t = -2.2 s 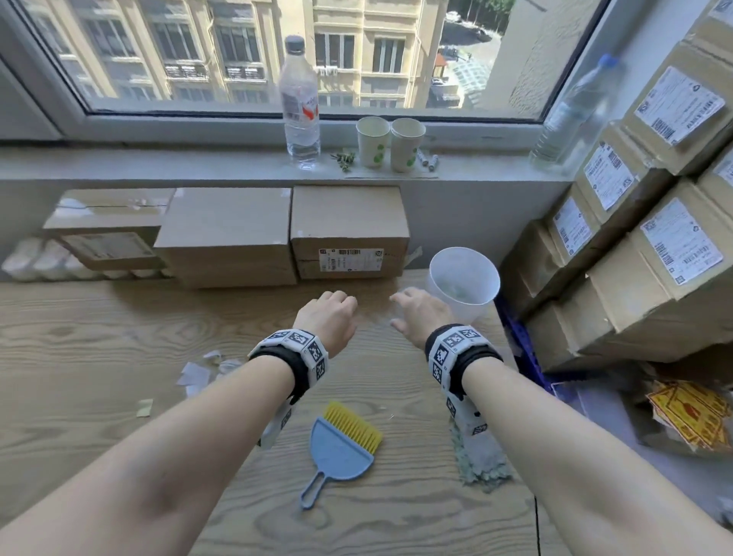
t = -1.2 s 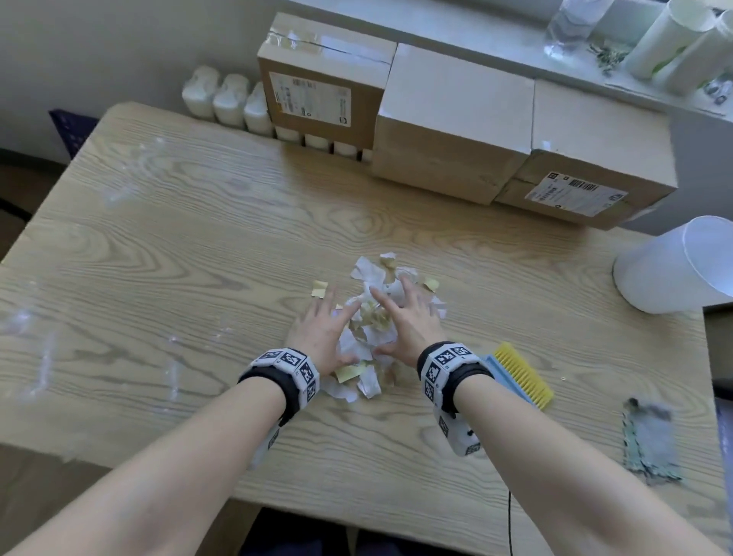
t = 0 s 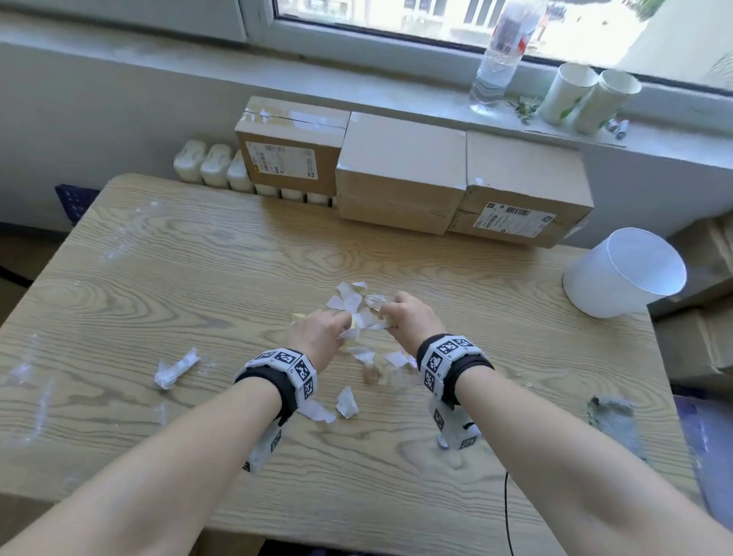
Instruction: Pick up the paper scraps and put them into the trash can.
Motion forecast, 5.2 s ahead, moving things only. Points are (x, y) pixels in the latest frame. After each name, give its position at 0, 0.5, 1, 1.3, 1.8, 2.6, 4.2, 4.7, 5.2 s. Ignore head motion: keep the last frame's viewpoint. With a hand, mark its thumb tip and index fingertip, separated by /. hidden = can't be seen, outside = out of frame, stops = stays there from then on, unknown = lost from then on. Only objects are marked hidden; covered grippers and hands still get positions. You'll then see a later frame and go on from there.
large handful of paper scraps: (361, 318) (499, 264) (635, 247) (645, 252) (643, 280) (643, 280) hidden hidden hidden
twisted white paper strip: (175, 369) (175, 369) (175, 369) (175, 369) (175, 369) (175, 369) (257, 372) (318, 401) (331, 401)
left hand: (340, 335)/(343, 326) (479, 267)/(479, 258) (640, 241)/(630, 233) (646, 259)/(645, 242) (644, 276)/(644, 249) (528, 296)/(523, 276) (248, 386)/(271, 369) (323, 420)/(328, 391) (326, 407)/(332, 403)
right hand: (391, 322)/(382, 315) (549, 256)/(534, 252) (668, 252)/(649, 245) (653, 267)/(647, 246) (661, 280)/(660, 246) (557, 289)/(556, 266) (311, 396)/(322, 356) (346, 412)/(357, 361) (373, 390)/(367, 384)

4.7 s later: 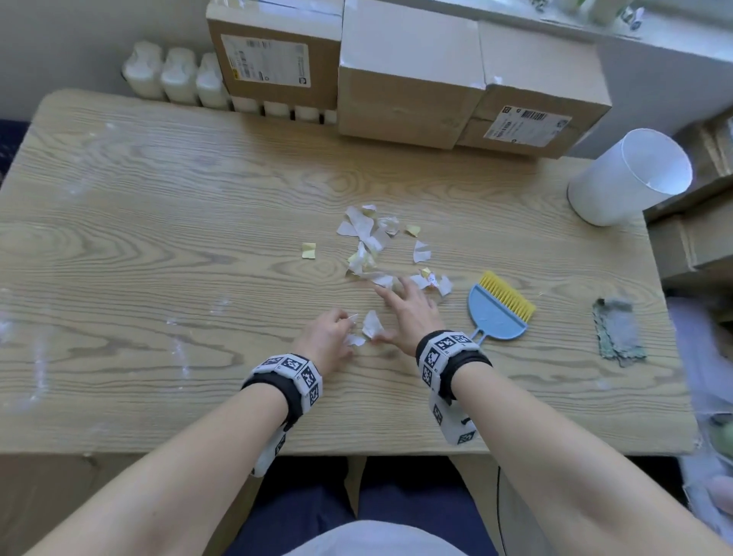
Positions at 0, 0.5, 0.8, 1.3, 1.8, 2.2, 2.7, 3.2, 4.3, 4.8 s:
twisted white paper strip: (349, 326) (361, 325) (359, 327) (439, 231) (639, 141) (666, 145) hidden hidden hidden hidden
flat white paper scrap: (387, 282) (393, 294) (416, 295) (548, 206) outside outside hidden hidden hidden hidden
bunch of white paper scraps: (361, 228) (361, 228) (361, 228) (361, 228) (361, 228) (361, 228) (361, 228) (361, 228) (361, 228) (366, 242)
left hand: (352, 345)/(351, 318) (352, 333)/(356, 330) (341, 336)/(352, 332) (410, 236)/(419, 237) (603, 148)/(608, 150) (644, 150)/(643, 153) (664, 158)/(656, 145) (587, 172)/(577, 162) (347, 295)/(351, 267) (343, 278)/(349, 276)
right hand: (373, 335)/(377, 286) (397, 312)/(388, 308) (409, 304)/(397, 301) (490, 227)/(474, 226) (663, 160)/(641, 162) (671, 162)/(650, 158) (670, 174)/(663, 145) (630, 163)/(626, 146) (375, 252)/(362, 229) (395, 246)/(392, 247)

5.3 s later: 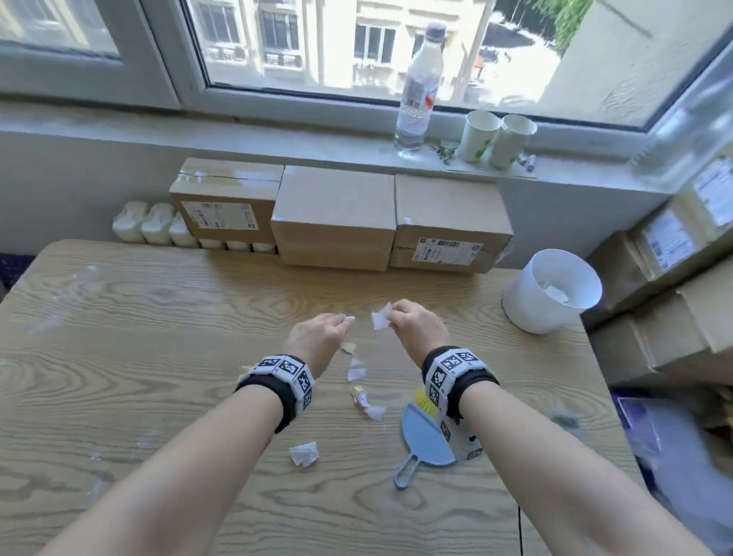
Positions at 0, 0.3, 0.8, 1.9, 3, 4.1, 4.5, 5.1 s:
bunch of white paper scraps: (381, 318) (483, 278) (579, 270) hidden hidden hidden hidden hidden
crumpled white paper scrap: (304, 454) (304, 454) hidden hidden (315, 455) (555, 272) hidden hidden
white and orange paper scrap: (368, 404) (368, 404) (368, 404) (368, 404) (368, 410) (570, 288) hidden hidden
left hand: (329, 329)/(355, 303) (437, 286)/(466, 263) (558, 274)/(572, 266) (423, 351)/(427, 334) (311, 457)/(320, 451) (540, 276)/(556, 270) (538, 289)/(552, 277) (410, 300)/(419, 295)
right hand: (406, 345)/(397, 336) (510, 299)/(493, 284) (587, 306)/(582, 290) (466, 357)/(460, 324) (375, 414)/(368, 413) (594, 288)/(575, 286) (587, 288)/(571, 275) (459, 294)/(456, 286)

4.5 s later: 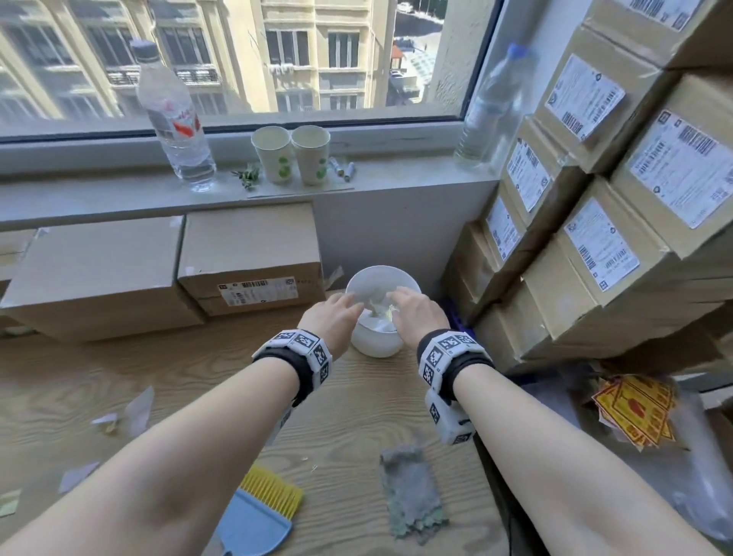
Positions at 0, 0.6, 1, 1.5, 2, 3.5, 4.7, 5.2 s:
white and yellow paper scraps: (78, 477) (78, 477) (78, 477) (78, 477) (94, 481) (110, 490) (81, 479) (285, 349)
thin white paper scraps: (139, 410) (139, 410) (139, 410) (136, 401) (155, 424) (142, 441) (189, 429) (336, 335)
left hand: (341, 323)/(362, 303) (170, 379)/(190, 367) (34, 468)/(62, 441) outside/(71, 512) (72, 547)/(85, 490) (86, 499)/(104, 479) (57, 506)/(77, 499) (268, 349)/(273, 351)
right hand: (398, 309)/(386, 295) (232, 358)/(241, 343) (121, 430)/(131, 414) (130, 447)/(109, 420) (152, 457)/(143, 444) (151, 464)/(140, 443) (184, 440)/(177, 439) (332, 337)/(330, 335)

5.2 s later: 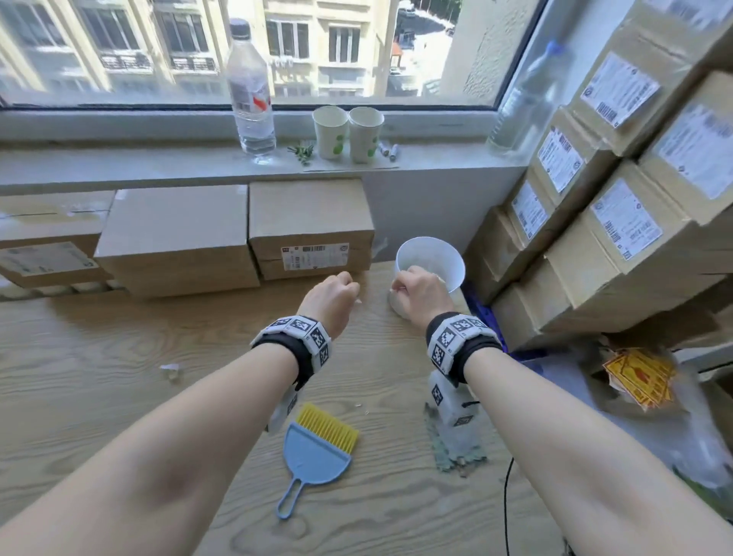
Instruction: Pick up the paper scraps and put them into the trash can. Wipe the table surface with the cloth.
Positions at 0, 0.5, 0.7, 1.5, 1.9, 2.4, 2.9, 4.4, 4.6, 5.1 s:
white and yellow paper scraps: (356, 299) (429, 262) (432, 265) hidden hidden hidden hidden hidden hidden hidden
thin white paper scraps: (397, 290) (448, 263) (445, 263) hidden hidden hidden hidden hidden hidden hidden
square yellow paper scrap: (173, 422) (173, 422) (173, 422) (173, 422) (173, 422) (223, 417) (229, 430) (403, 281) hidden hidden
small white-yellow paper scrap: (171, 370) (171, 370) (171, 370) (171, 370) (171, 370) (171, 370) (172, 374) (443, 272) (441, 272) hidden
left hand: (345, 297)/(347, 299) (423, 266)/(426, 266) (430, 269)/(429, 264) (346, 298)/(345, 297) (198, 420)/(205, 407) (143, 461)/(155, 440) (146, 452)/(148, 455) (419, 269)/(423, 270) (424, 271)/(429, 268) (415, 291)/(412, 288)
right hand: (400, 289)/(395, 289) (454, 260)/(446, 261) (452, 260)/(445, 260) (391, 278)/(394, 273) (259, 339)/(266, 328) (182, 387)/(173, 373) (166, 376)/(174, 378) (447, 280)/(444, 272) (445, 282)/(443, 268) (441, 298)/(441, 282)

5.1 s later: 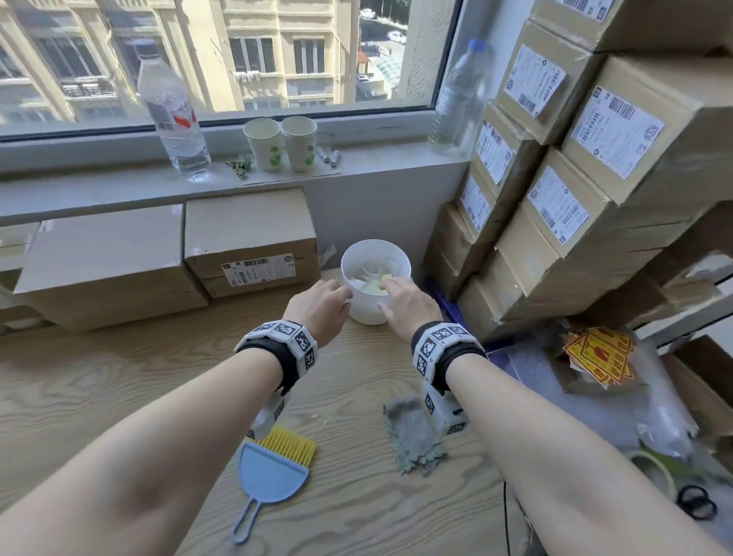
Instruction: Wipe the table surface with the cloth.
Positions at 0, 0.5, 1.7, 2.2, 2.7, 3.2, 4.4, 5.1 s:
grey-green cloth: (413, 434) (413, 434) (340, 413) (89, 473) outside outside outside outside
left hand: (349, 299)/(349, 295) (347, 405)/(351, 397) (265, 459)/(282, 424) (9, 536)/(37, 485) outside outside outside outside
right hand: (380, 302)/(381, 286) (395, 408)/(400, 396) (366, 420)/(354, 412) (115, 466)/(115, 458) outside outside outside outside

